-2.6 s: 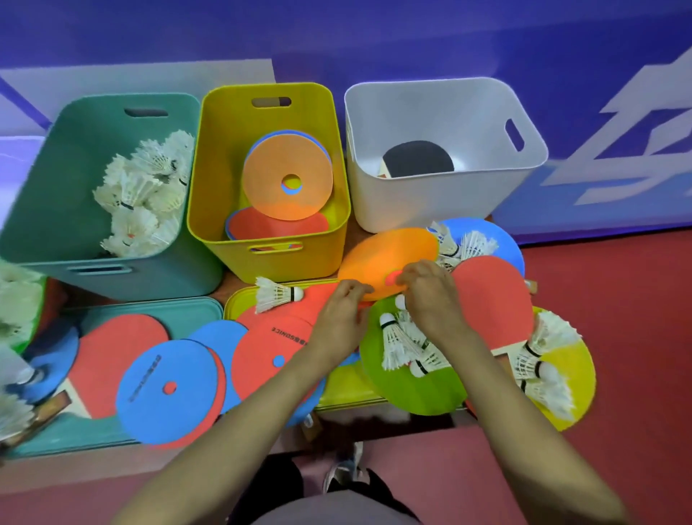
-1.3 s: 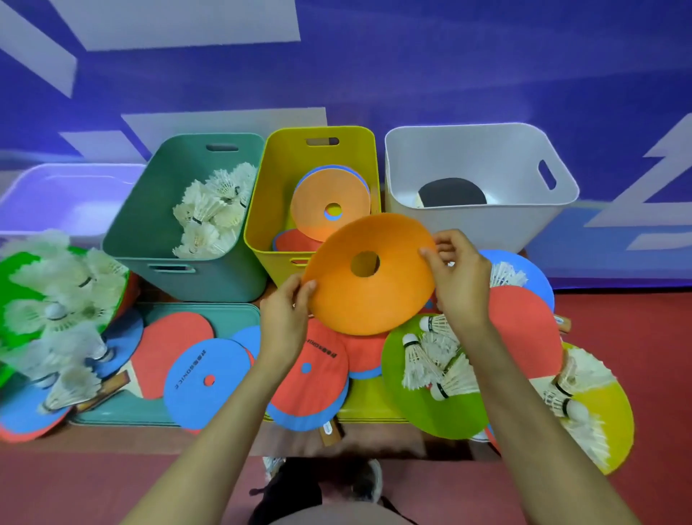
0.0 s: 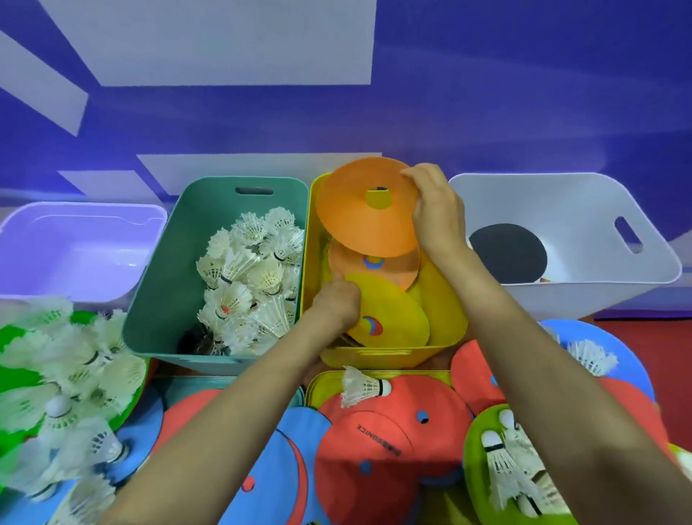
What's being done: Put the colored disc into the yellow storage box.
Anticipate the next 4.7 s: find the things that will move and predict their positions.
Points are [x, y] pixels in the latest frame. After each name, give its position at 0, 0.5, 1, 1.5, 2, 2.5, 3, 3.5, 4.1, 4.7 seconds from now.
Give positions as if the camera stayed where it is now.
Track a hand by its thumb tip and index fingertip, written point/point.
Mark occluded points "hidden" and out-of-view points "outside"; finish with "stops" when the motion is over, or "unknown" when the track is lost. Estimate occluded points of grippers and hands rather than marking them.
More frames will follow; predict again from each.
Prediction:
orange disc cone: [371, 207] [370, 244] [377, 254] stops
white shuttlecock: [364, 386] [364, 386] [368, 387] [371, 388] [396, 427] [353, 381] [206, 293] hidden hidden hidden
white shuttlecock: [505, 471] [505, 471] [505, 471] [496, 461] [492, 449] [421, 382] [260, 256] [256, 249] hidden hidden
white shuttlecock: hidden hidden hidden [533, 416] [492, 376] [480, 366] [468, 357] stops
left hand: [341, 306]/[346, 295] [362, 311]/[356, 287] [415, 381]/[418, 368] [370, 408]/[367, 389] [390, 435]/[394, 429] [344, 402]/[342, 392] [204, 303]/[191, 263] [234, 312]/[232, 298] [464, 466]/[457, 439] [522, 472]/[517, 475]
right hand: [418, 187]/[405, 170] [398, 234]/[382, 211] [467, 332]/[461, 314] [495, 462]/[506, 428] [495, 466]/[495, 409] [421, 394]/[424, 355] [252, 269]/[262, 227] [263, 290]/[270, 259] [521, 433]/[519, 404] [574, 497]/[567, 459]

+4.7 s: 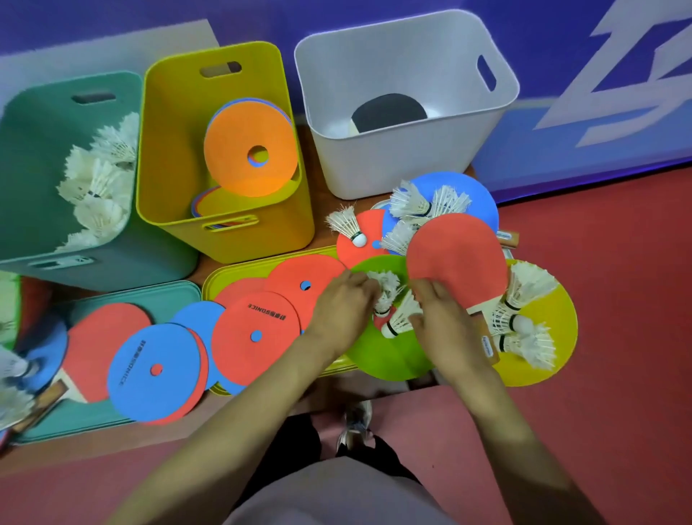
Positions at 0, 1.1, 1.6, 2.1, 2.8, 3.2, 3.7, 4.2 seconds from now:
yellow-green disc cone: [387, 336] [387, 336] [387, 336] [387, 336] [387, 336] [387, 336] [399, 325] [388, 317]
red table tennis paddle: [456, 262] [456, 262] [456, 262] [456, 262] [456, 262] [456, 262] [425, 276] [417, 279]
white shuttlecock: [384, 290] [212, 232] [9, 201] [65, 214] hidden hidden hidden hidden
white shuttlecock: [403, 316] [263, 234] [66, 176] [32, 135] hidden hidden hidden hidden
left hand: [369, 301]/[369, 306] [191, 257]/[197, 256] outside [37, 216]/[41, 201] [90, 197]/[100, 181] [298, 278]/[305, 264] [369, 313]/[371, 285] [341, 286]/[342, 283]
right hand: [413, 311]/[410, 284] [294, 225]/[282, 208] [98, 162]/[61, 144] [50, 124]/[24, 113] [119, 168]/[117, 150] [339, 245]/[333, 224] [444, 269]/[453, 223] [417, 271]/[433, 216]

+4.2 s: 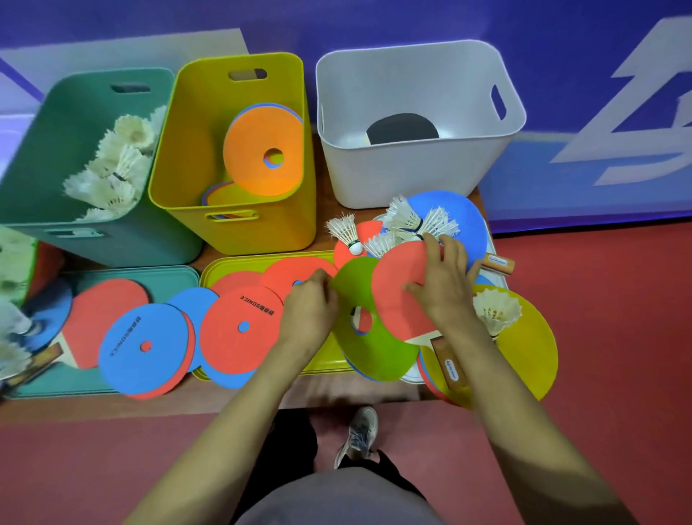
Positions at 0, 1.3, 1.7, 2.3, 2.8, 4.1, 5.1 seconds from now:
white shuttlecock: hidden [506, 415] [469, 375] [197, 248] outside hidden hidden
white shuttlecock: [496, 311] [492, 308] [489, 295] [302, 197] [78, 111] hidden hidden
white shuttlecock: [478, 348] [478, 348] [478, 348] [478, 348] hidden hidden [483, 329]
left hand: [328, 288]/[330, 285] [467, 389]/[480, 376] [430, 346]/[437, 336] [234, 245]/[232, 247] [28, 179]/[25, 158] [328, 272]/[336, 259] [497, 339]/[479, 315]
right hand: [406, 284]/[428, 233] [500, 345]/[477, 319] [501, 329]/[476, 311] [320, 224]/[298, 212] [103, 131]/[78, 121] [356, 226]/[353, 210] [480, 314]/[488, 304]

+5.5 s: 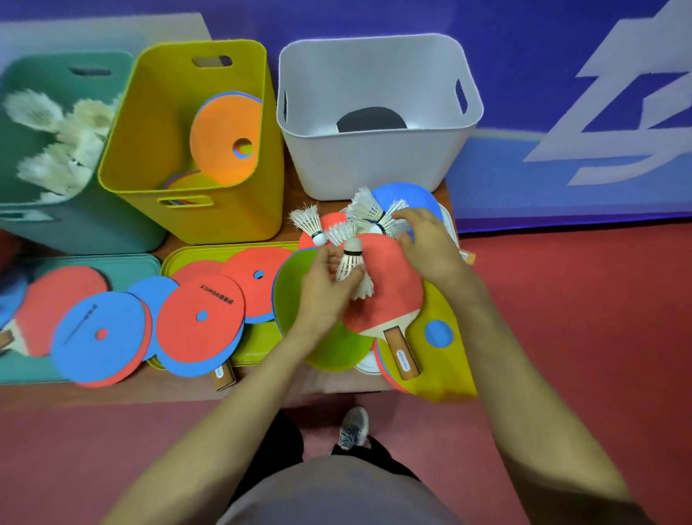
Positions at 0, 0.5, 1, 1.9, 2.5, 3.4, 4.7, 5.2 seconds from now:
white shuttlecock: [309, 224] [309, 224] [309, 224] [309, 224] [309, 224] [309, 224] [318, 220] [221, 162]
white shuttlecock: [354, 267] [318, 248] [157, 189] outside hidden hidden hidden hidden
white shuttlecock: [394, 219] [384, 196] [244, 152] [79, 116] hidden hidden hidden hidden
white shuttlecock: [365, 207] [365, 207] [365, 207] [365, 207] [365, 207] [365, 207] [356, 197] [281, 146]
left hand: [362, 266]/[350, 257] [330, 248]/[316, 240] [185, 192]/[156, 161] outside outside [35, 159]/[29, 127] [304, 210]/[310, 196] [225, 181]/[224, 172]
right hand: [404, 234]/[394, 214] [388, 202]/[378, 177] [231, 153]/[226, 120] [38, 108]/[40, 104] [94, 132]/[90, 133] [76, 155]/[69, 126] [377, 200]/[366, 196] [288, 164]/[288, 166]

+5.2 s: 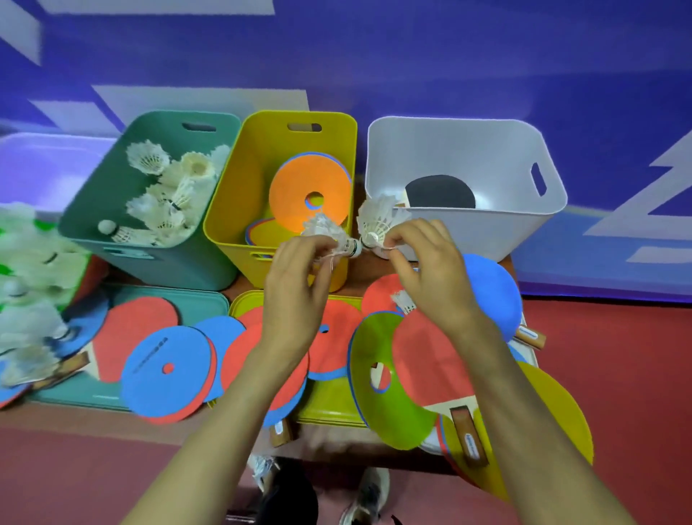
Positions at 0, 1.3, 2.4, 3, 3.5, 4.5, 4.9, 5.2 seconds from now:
white shuttlecock: [379, 222] [175, 208] hidden hidden hidden hidden hidden hidden
white shuttlecock: [404, 300] [404, 300] [404, 300] [410, 294] [390, 287] [190, 215] [117, 214] [144, 219]
white shuttlecock: [431, 297] [431, 297] hidden [427, 299] [425, 297] [243, 220] [160, 208] [172, 240]
left hand: [333, 255]/[333, 247] [141, 211]/[158, 216] [349, 282]/[359, 270] [410, 302]/[405, 291] [385, 287]/[384, 285] [179, 232]/[179, 228] [100, 203]/[101, 198] [121, 241]/[125, 239]
right hand: [392, 244]/[389, 244] [192, 203]/[186, 209] [409, 264]/[414, 240] [422, 288]/[429, 281] [422, 287]/[426, 280] [260, 198]/[255, 195] [169, 179]/[164, 177] [186, 218]/[175, 222]

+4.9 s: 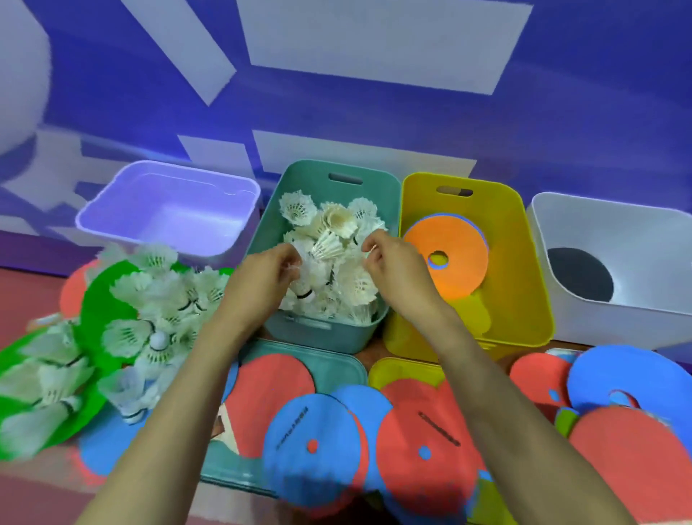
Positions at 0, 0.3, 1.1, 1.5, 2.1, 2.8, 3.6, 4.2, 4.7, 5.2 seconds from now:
yellow-green disc cone: [564, 422] [564, 422] [564, 422] [564, 422] [580, 494] [553, 454] [540, 440] [525, 417] [514, 350] [512, 200]
blue disc cone: hidden hidden hidden hidden hidden [554, 390] [565, 499] [524, 452] [487, 408] [450, 287]
red table tennis paddle: [635, 460] [635, 460] [635, 460] [635, 460] [616, 463] [580, 424] [552, 401] stops
white shuttlecock: [356, 279] [333, 302] hidden hidden hidden hidden hidden hidden hidden hidden
left hand: [296, 269]/[297, 263] [287, 302]/[296, 301] [402, 301]/[401, 267] [573, 436]/[567, 392] [552, 450]/[547, 416] [519, 429]/[517, 391] [505, 424]/[499, 404] [506, 416]/[511, 395] [477, 357]/[470, 365] [412, 277]/[408, 255]
right hand: [374, 252]/[366, 248] [354, 282]/[342, 286] [443, 307]/[448, 268] [629, 421]/[641, 376] [637, 455]/[648, 404] [604, 419]/[621, 390] [585, 412]/[593, 385] [556, 407]/[558, 393] [592, 344]/[595, 340] [580, 222]/[580, 170]

